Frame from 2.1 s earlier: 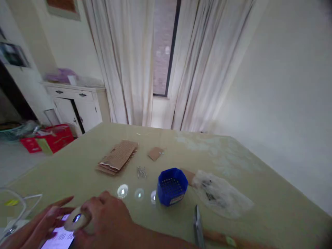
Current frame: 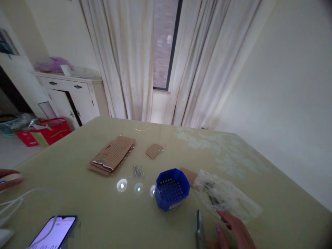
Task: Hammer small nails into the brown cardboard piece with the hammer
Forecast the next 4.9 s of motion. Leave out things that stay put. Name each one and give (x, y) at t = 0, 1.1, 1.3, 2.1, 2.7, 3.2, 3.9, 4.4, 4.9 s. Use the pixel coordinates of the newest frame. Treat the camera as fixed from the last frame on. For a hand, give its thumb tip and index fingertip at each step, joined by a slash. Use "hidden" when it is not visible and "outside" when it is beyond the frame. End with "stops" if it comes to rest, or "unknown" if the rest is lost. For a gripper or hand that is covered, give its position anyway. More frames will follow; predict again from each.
small brown cardboard piece: (154, 151) (154, 151) (154, 151) (160, 147) (192, 184) (183, 200) (178, 206) (176, 202) (173, 213)
blue plastic basket: (172, 189) (172, 189) (172, 189) (172, 189) (172, 197) (178, 218) (177, 221) (176, 221) (173, 237)

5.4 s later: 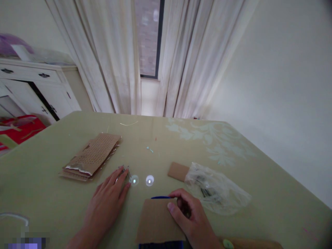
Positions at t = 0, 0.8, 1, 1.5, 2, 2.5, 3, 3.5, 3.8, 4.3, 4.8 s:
hammer with wooden handle: (231, 244) (231, 244) (227, 243) (245, 246) (206, 180) (196, 182) (194, 190) (194, 198) stops
small steel nail: hidden hidden (122, 171) (145, 201) (149, 200) (150, 199) (150, 201) (149, 204) stops
left hand: (126, 182)/(128, 171) (118, 177)/(123, 171) (118, 177)/(124, 168) (143, 197)/(144, 199) (146, 198)/(148, 201) (147, 198)/(149, 200) (147, 200)/(150, 204) (147, 201)/(151, 204) (148, 202)/(151, 206) (148, 203)/(152, 208) (149, 204)/(153, 210)
right hand: (168, 202)/(167, 201) (212, 228)/(206, 214) (212, 243)/(205, 230) (222, 232)/(220, 233) (192, 178)/(190, 179) (175, 180)/(180, 184) (172, 190)/(172, 187) (172, 196)/(171, 197) (172, 197)/(171, 197) (172, 198)/(169, 197) (169, 202)/(168, 201)

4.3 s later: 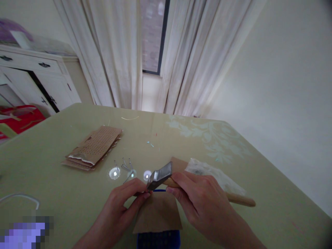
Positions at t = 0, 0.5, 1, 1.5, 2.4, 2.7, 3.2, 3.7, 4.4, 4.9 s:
hammer with wooden handle: (192, 187) (191, 190) (199, 186) (191, 191) (208, 181) (208, 183) (207, 185) (206, 186) (206, 186) (201, 189)
small steel nail: hidden hidden hidden hidden hidden hidden (139, 174) (150, 188) (153, 190) (153, 192)
left hand: (148, 192)/(151, 197) (149, 193)/(153, 198) (150, 213)/(152, 186) (149, 213)/(154, 188) (136, 177)/(135, 177) (127, 175)/(127, 180) (135, 174)/(139, 173) (148, 186)/(149, 190) (150, 188)/(153, 192) (152, 190)/(155, 193)
right hand: (172, 188)/(169, 187) (169, 191)/(168, 191) (175, 186)/(177, 190) (168, 196)/(171, 198) (182, 178)/(180, 180) (182, 182)/(182, 185) (181, 185)/(184, 190) (179, 189)/(180, 191) (179, 189)/(181, 191) (177, 188)/(181, 195)

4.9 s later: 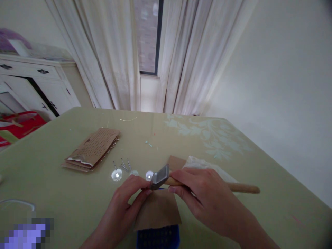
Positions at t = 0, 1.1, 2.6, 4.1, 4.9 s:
hammer with wooden handle: (196, 184) (195, 186) (190, 188) (206, 176) (206, 176)
left hand: (149, 188)/(152, 191) (149, 189)/(151, 195) (149, 207)/(153, 194) (127, 175)/(136, 166) (124, 172)/(129, 171)
right hand: (173, 185)/(177, 191) (171, 187)/(172, 189) (169, 195)/(170, 197) (181, 174)/(178, 176) (181, 179)/(181, 183)

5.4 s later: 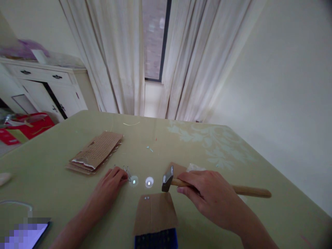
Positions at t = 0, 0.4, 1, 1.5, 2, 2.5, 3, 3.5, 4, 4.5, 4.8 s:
small steel nail: hidden (125, 177) (150, 183) (151, 193) stops
left hand: (124, 178)/(126, 181) (124, 176)/(124, 180) (146, 180)/(144, 179) (147, 188)/(151, 193) (149, 189)/(152, 194) (148, 189)/(152, 195) stops
right hand: (180, 186)/(181, 190) (180, 190)/(181, 194) (182, 190)/(184, 194) (179, 193)/(180, 197) stops

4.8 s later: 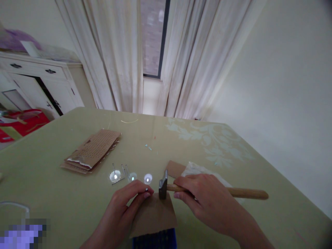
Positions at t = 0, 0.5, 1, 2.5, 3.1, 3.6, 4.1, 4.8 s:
hammer with wooden handle: (203, 190) (198, 189) (196, 191) (195, 190) (195, 191) (195, 191) (195, 191) (199, 190)
small steel nail: hidden hidden hidden (143, 202) (143, 200) (144, 197) (146, 195) (148, 192)
small steel nail: hidden hidden hidden (146, 201) (146, 199) (147, 197) (148, 195) (150, 193)
left hand: (148, 191)/(152, 197) (148, 194)/(154, 198) (149, 195)/(156, 200) (152, 208)/(155, 193) (147, 233)/(153, 184) (144, 230)/(154, 185) (140, 229)/(151, 184) (139, 230)/(150, 181)
right hand: (177, 192)/(180, 197) (174, 190)/(174, 192) (172, 191)/(169, 192) (172, 190)/(170, 191) (172, 191)/(168, 188) (171, 191)/(167, 188) (172, 190)/(168, 189) (174, 189)/(170, 187)

